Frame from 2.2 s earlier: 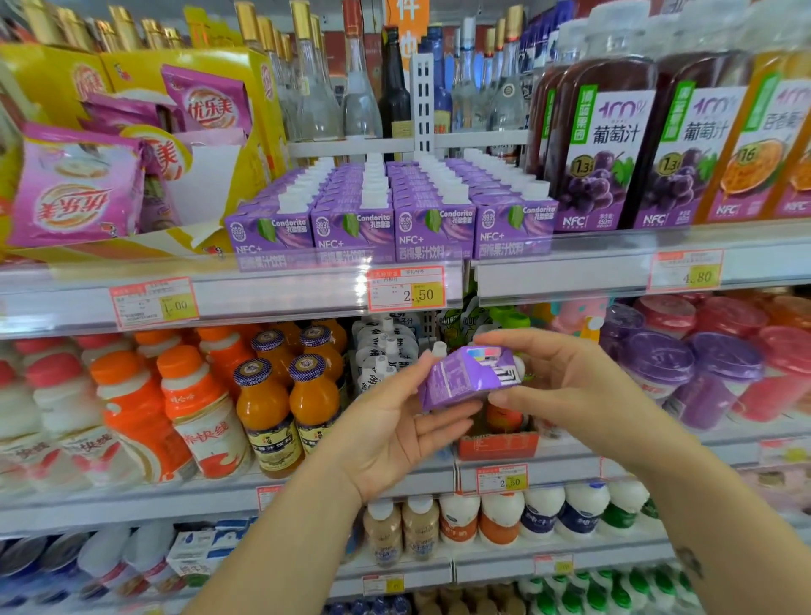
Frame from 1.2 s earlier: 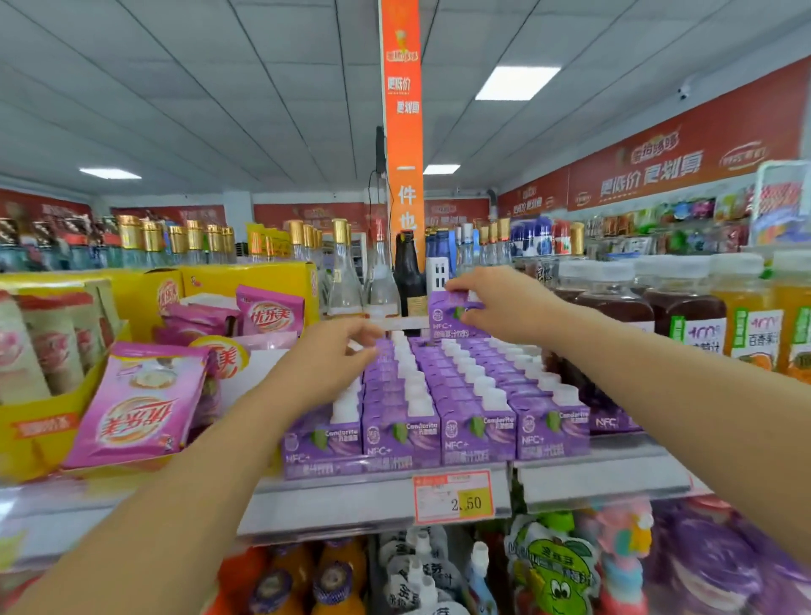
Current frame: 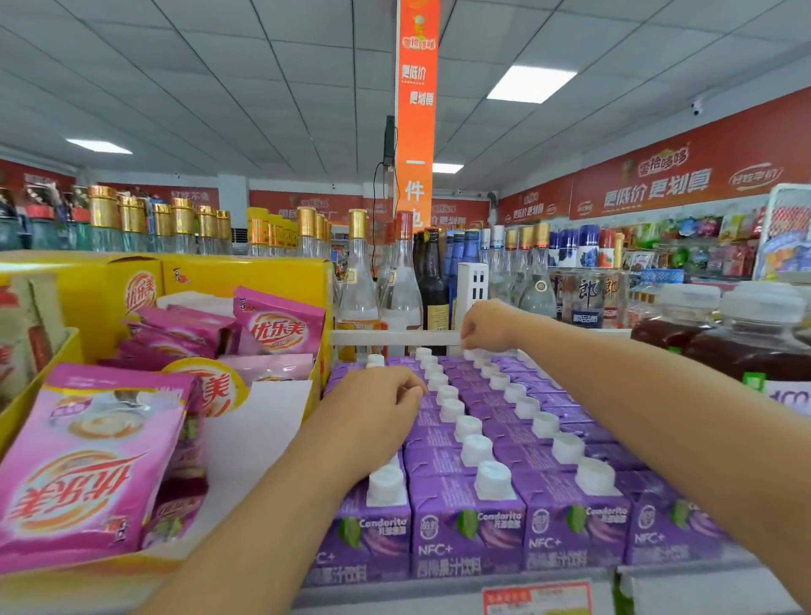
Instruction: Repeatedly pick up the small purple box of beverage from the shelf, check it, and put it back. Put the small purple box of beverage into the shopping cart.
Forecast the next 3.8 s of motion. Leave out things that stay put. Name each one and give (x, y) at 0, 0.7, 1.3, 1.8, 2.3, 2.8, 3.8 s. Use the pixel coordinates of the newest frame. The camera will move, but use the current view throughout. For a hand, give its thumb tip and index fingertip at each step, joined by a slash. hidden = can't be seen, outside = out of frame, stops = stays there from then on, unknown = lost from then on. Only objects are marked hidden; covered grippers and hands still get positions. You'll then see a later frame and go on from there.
small purple juice carton with white cap: (479, 356) (465, 316) (614, 449) outside outside outside hidden
left hand: (417, 379)/(430, 389) (422, 381)/(434, 387) (595, 438)/(588, 379) outside outside outside unknown
right hand: (457, 339)/(468, 340) (487, 289)/(488, 287) (672, 356)/(646, 355) outside outside outside unknown

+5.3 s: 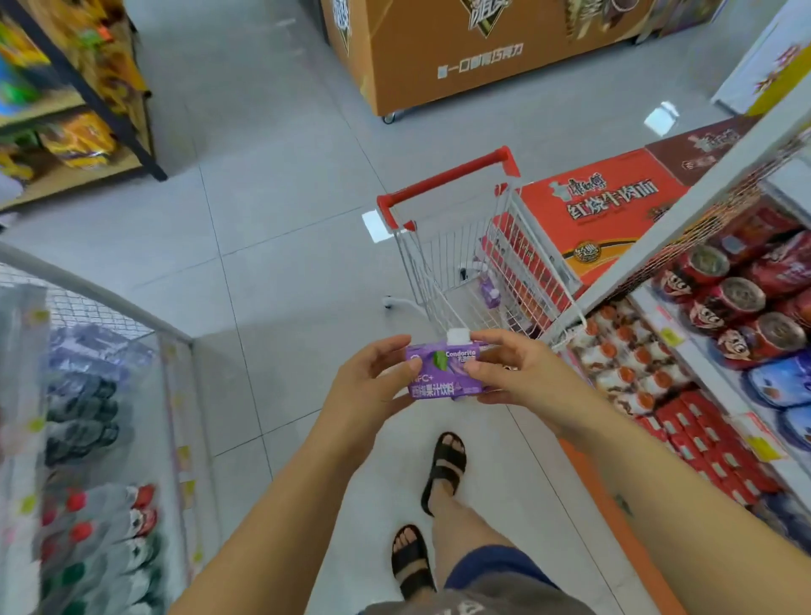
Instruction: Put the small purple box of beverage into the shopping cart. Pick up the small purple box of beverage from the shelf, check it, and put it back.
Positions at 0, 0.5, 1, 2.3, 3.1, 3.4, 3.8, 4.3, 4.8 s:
small purple juice carton with white cap: (445, 370) (507, 251) (538, 260) (505, 314) (504, 321) (504, 321) hidden hidden hidden
left hand: (415, 355)/(410, 337) (454, 206)/(458, 200) (478, 195)/(485, 197) (471, 230)/(480, 229) (525, 307)/(539, 316) (556, 546)/(569, 555) outside outside unknown
right hand: (461, 361)/(463, 338) (510, 241)/(522, 231) (538, 251)/(554, 250) (493, 313)/(509, 316) (526, 341)/(534, 350) (557, 611)/outside outside unknown

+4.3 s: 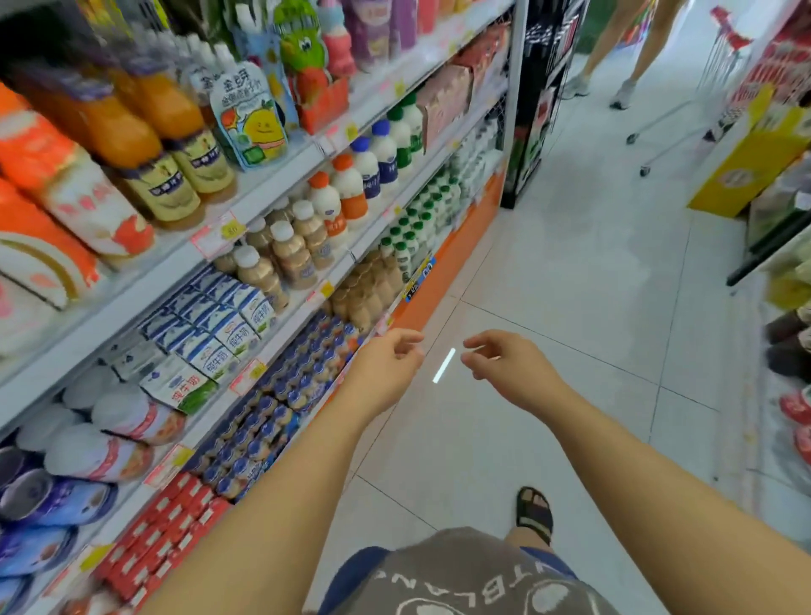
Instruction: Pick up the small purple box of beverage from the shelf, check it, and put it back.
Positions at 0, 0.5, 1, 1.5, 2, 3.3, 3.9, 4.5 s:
left hand: (418, 345)/(423, 331) (441, 216)/(438, 210) (336, 12)/(333, 2) outside outside outside outside outside
right hand: (465, 351)/(462, 345) (465, 203)/(459, 205) (350, 26)/(338, 27) outside outside outside outside outside

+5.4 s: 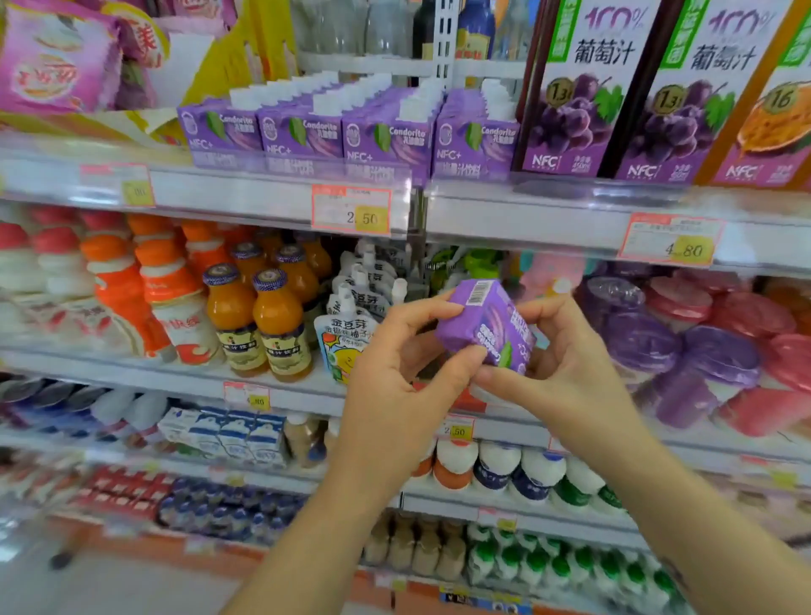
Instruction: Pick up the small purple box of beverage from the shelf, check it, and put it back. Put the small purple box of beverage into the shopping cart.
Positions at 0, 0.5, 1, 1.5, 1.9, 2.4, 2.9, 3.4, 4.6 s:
small purple juice carton with white cap: (485, 327) (309, 586) outside outside outside outside outside outside outside
left hand: (486, 349)/(472, 312) (303, 593)/(290, 563) outside outside outside outside outside outside outside
right hand: (456, 381)/(503, 325) (317, 593)/(330, 544) outside outside outside outside outside outside outside

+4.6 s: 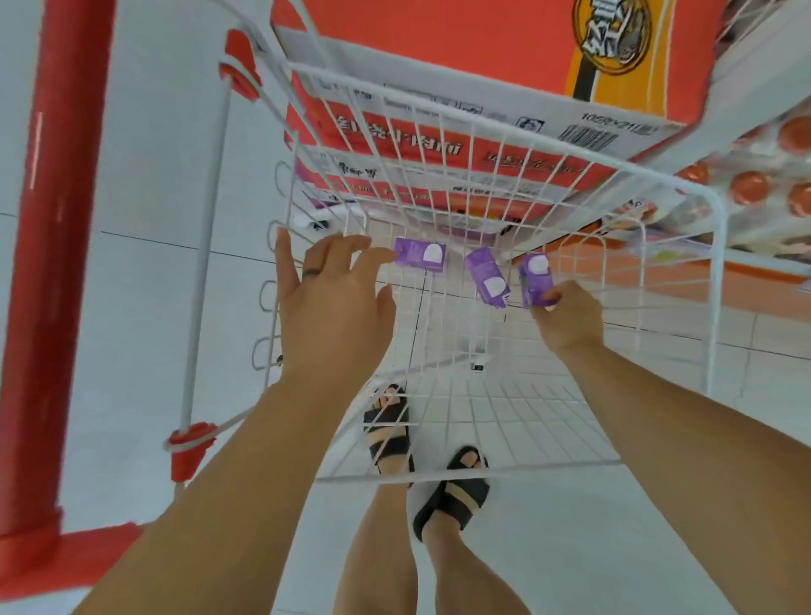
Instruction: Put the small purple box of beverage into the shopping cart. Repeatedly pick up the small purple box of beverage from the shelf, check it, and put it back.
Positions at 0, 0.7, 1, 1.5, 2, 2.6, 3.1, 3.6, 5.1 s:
left hand: (376, 291)/(382, 256) outside outside unknown
right hand: (536, 304)/(546, 300) outside outside unknown

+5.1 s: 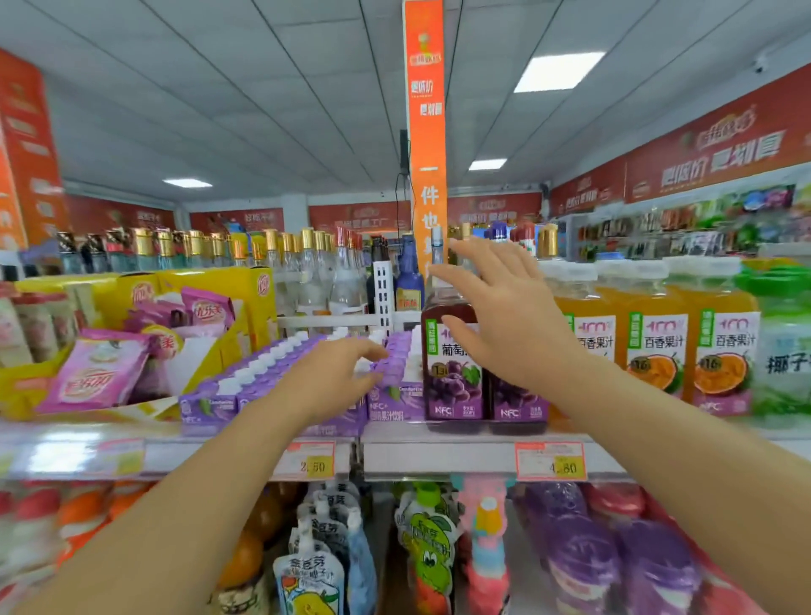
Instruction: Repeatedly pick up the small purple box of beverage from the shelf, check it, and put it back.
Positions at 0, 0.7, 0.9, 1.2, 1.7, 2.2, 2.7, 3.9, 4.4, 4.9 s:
small purple juice carton with white cap: (395, 399) (395, 398) (390, 349) (374, 338) (446, 526) outside (526, 596) (523, 580) (529, 573) (519, 556)
left hand: (380, 369)/(387, 347) (412, 398)/(401, 362) (404, 353)/(388, 329) (391, 347)/(376, 321) (469, 532)/(456, 486) (505, 590)/(514, 587) (516, 566)/(519, 545) (468, 560)/(500, 554) (494, 553)/(516, 553) (496, 554)/(499, 523)
right hand: (448, 319)/(438, 274) (455, 343)/(446, 295) (455, 345)/(445, 298) (442, 326)/(429, 296) (463, 518)/(443, 474) (520, 572)/(526, 581) (549, 551)/(513, 510) (544, 584)/(530, 542) (548, 596)/(529, 523) (529, 569)/(521, 511)

